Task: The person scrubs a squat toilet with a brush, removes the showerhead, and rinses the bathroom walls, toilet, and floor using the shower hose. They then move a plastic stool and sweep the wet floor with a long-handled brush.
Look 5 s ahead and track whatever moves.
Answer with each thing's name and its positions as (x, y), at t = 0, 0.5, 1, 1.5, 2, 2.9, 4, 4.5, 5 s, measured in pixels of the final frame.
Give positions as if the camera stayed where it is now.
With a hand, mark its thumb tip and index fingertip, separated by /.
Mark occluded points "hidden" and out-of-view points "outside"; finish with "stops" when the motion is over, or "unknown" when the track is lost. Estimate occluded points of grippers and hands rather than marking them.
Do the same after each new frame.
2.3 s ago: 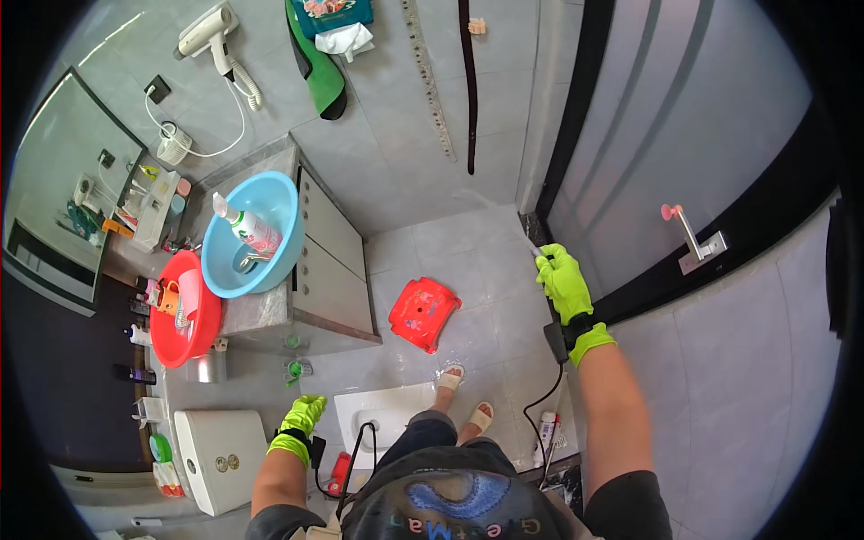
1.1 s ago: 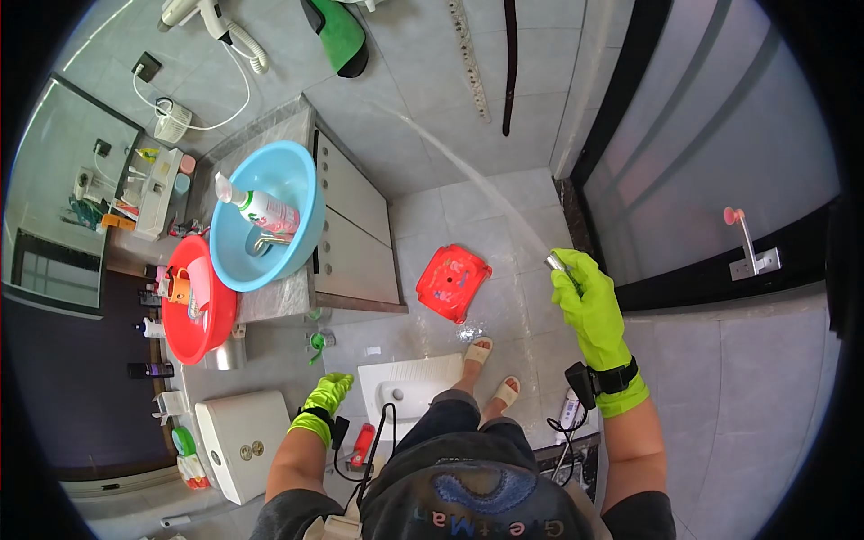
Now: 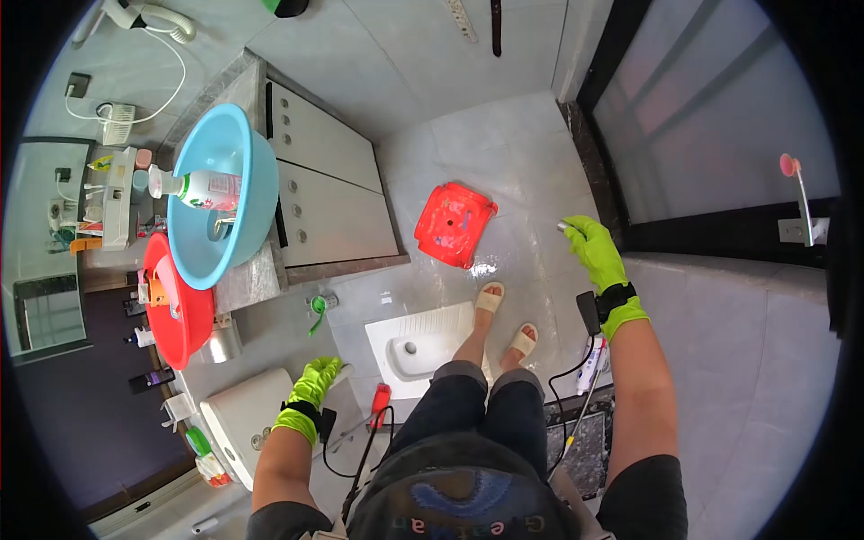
metal shower hose: (564, 228) (555, 234) (539, 247) (528, 254) (509, 278) (545, 319) (606, 282) (591, 247) (570, 272)
left hand: (338, 360)/(339, 362) (339, 372)/(339, 377) (341, 382)/(341, 385) (348, 397)/(347, 397) (354, 407)/(352, 408) (367, 403)/(366, 401) (421, 287)/(417, 297) (451, 264)/(441, 274) (439, 248)/(444, 249)
right hand: (568, 231)/(565, 224) (559, 238)/(555, 232) (544, 250)/(540, 245) (531, 260)/(530, 253) (513, 283)/(512, 277) (543, 322)/(545, 318) (604, 284)/(605, 282) (592, 250)/(593, 247) (572, 274)/(573, 271)

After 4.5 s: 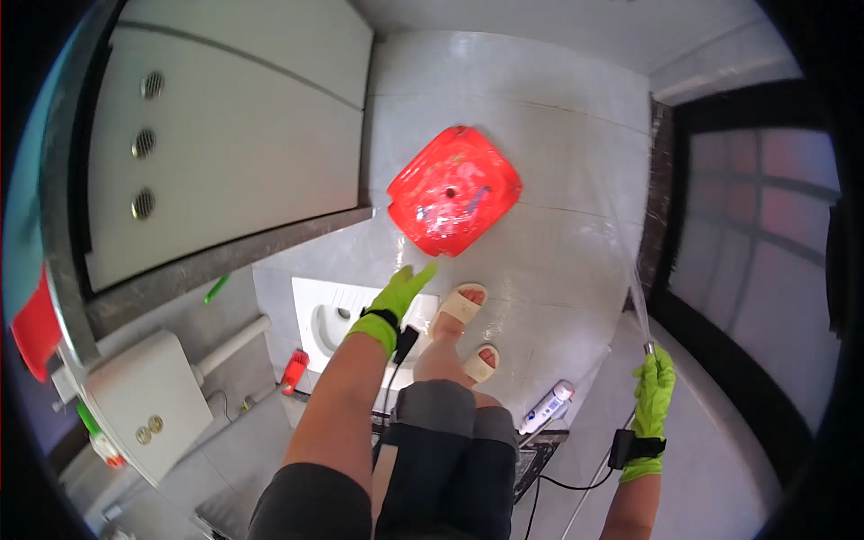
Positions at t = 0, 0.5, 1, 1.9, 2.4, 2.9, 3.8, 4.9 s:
red plastic stool: (452, 190) (455, 191) (313, 426) (282, 475) (280, 473) (270, 466) stops
metal shower hose: (649, 350) (595, 347) (495, 396) (335, 422) (329, 424) (309, 429) (295, 433) (296, 437)
left hand: (433, 271)/(410, 269) (422, 229)/(427, 227) (316, 447)/(317, 440) (283, 489)/(287, 489) (278, 486)/(286, 485) (269, 480)/(276, 476) (267, 474)/(273, 474) (272, 479)/(277, 476)
right hand: (651, 359)/(650, 349) (597, 354)/(598, 347) (497, 408)/(496, 393) (334, 430)/(338, 417) (327, 431)/(332, 418) (310, 440)/(313, 424) (296, 443)/(297, 426) (298, 445)/(298, 429)

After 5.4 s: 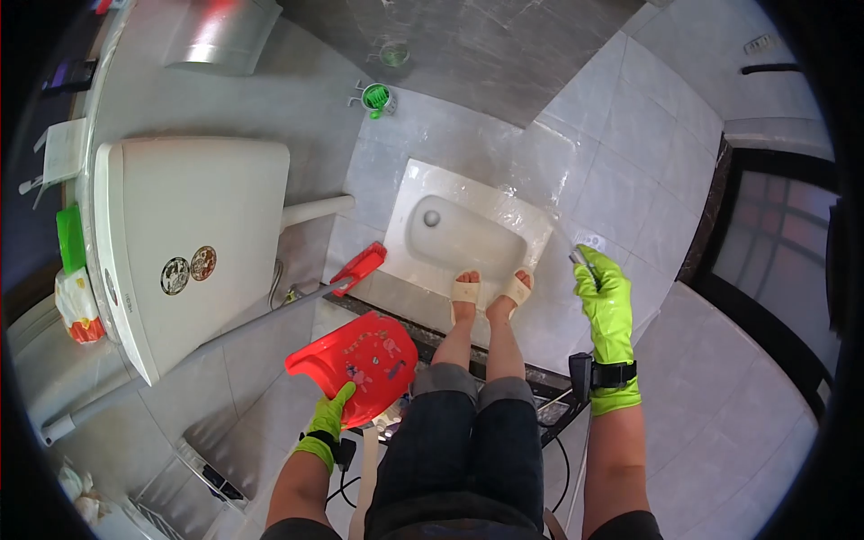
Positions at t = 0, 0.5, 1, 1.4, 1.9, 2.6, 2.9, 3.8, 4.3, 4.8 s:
red plastic stool: (358, 362) (361, 357) (362, 355) (360, 356) (360, 354) (351, 349) (342, 371) (345, 374) (398, 309) (440, 268)
metal shower hose: (579, 258) (544, 260) (547, 258) (555, 254) (587, 249) (620, 292) (567, 317) (519, 288) (612, 250) (634, 253)
left hand: (353, 387)/(346, 387) (357, 383)/(348, 382) (355, 378)/(348, 378) (357, 381)/(348, 380) (357, 380)/(347, 382) (341, 383)/(331, 380) (334, 401)/(328, 399) (343, 404)/(336, 397) (382, 346)/(370, 336) (418, 295)/(403, 295)
right hand: (580, 268)/(582, 252) (550, 274)/(552, 254) (550, 273)/(552, 251) (560, 264)/(562, 247) (587, 260)/(590, 246) (623, 320)/(630, 276) (575, 340)/(574, 296) (527, 303)/(526, 272) (613, 259)/(614, 247) (635, 259)/(635, 249)

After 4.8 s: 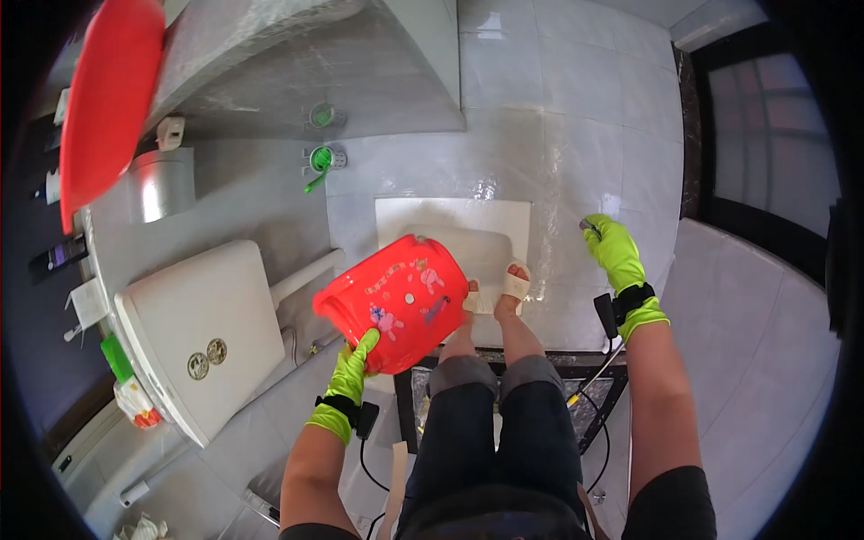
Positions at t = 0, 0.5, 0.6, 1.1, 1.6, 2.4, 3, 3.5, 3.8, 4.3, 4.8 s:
red plastic stool: (397, 301) (441, 194) (444, 188) (455, 170) stops
metal shower hose: (587, 225) (585, 265) (575, 277) (555, 290) (497, 331) (467, 334) (417, 357) (427, 358) (438, 357) (517, 364) (570, 373)
long-handled brush with red head: (366, 310) (366, 310) (366, 310) (366, 310) (366, 310) (365, 320) (366, 336) (367, 344) (363, 361) (332, 342) (409, 310)
left hand: (375, 333)/(373, 332) (422, 213)/(417, 219) (421, 200)/(417, 206) (410, 173)/(414, 176) (367, 312)/(365, 310) (284, 381)/(292, 382) (301, 422)/(307, 420) (307, 404)/(307, 401) (319, 349)/(317, 346) (406, 358)/(410, 341) (351, 349)/(357, 333)
right hand: (589, 233)/(588, 221) (585, 269)/(583, 264) (576, 279)/(574, 275) (557, 292)/(557, 290) (502, 335)/(502, 330) (470, 339)/(469, 331) (419, 363)/(418, 353) (436, 367)/(432, 354) (458, 371)/(450, 357) (521, 375)/(519, 360) (566, 375)/(569, 371)

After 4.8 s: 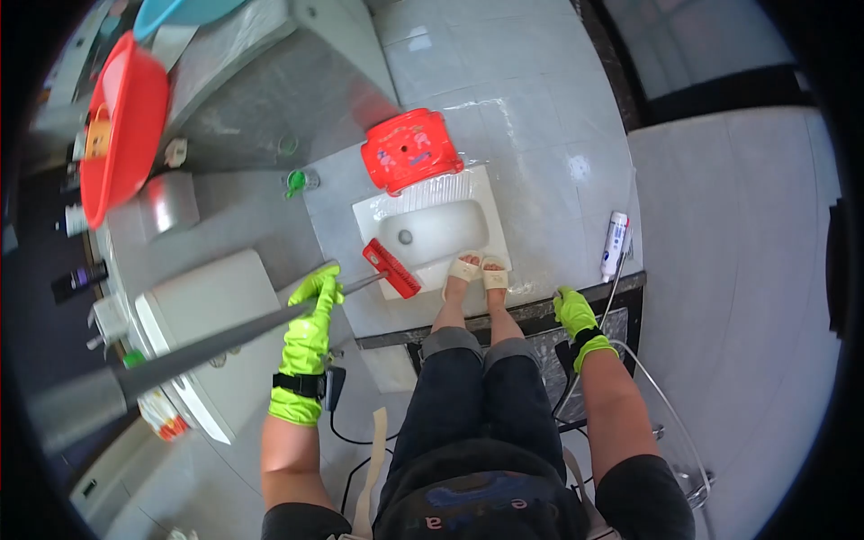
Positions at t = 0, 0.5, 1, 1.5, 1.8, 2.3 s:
metal shower hose: (559, 294) (551, 262) (634, 347) (596, 431) (566, 443) (561, 378)
long-handled brush with red head: (391, 269) (410, 260) (508, 258) (669, 235) (683, 250) (668, 245)
left hand: (333, 281)/(337, 270) (354, 274)/(356, 265) (498, 284)/(489, 265) (747, 216)/(729, 205) (780, 204)/(764, 190) (747, 207)/(745, 180)
right hand: (554, 296)/(557, 293) (552, 268)/(554, 264) (631, 347)/(632, 343) (600, 427)/(596, 425) (569, 443)/(565, 436) (564, 381)/(561, 372)

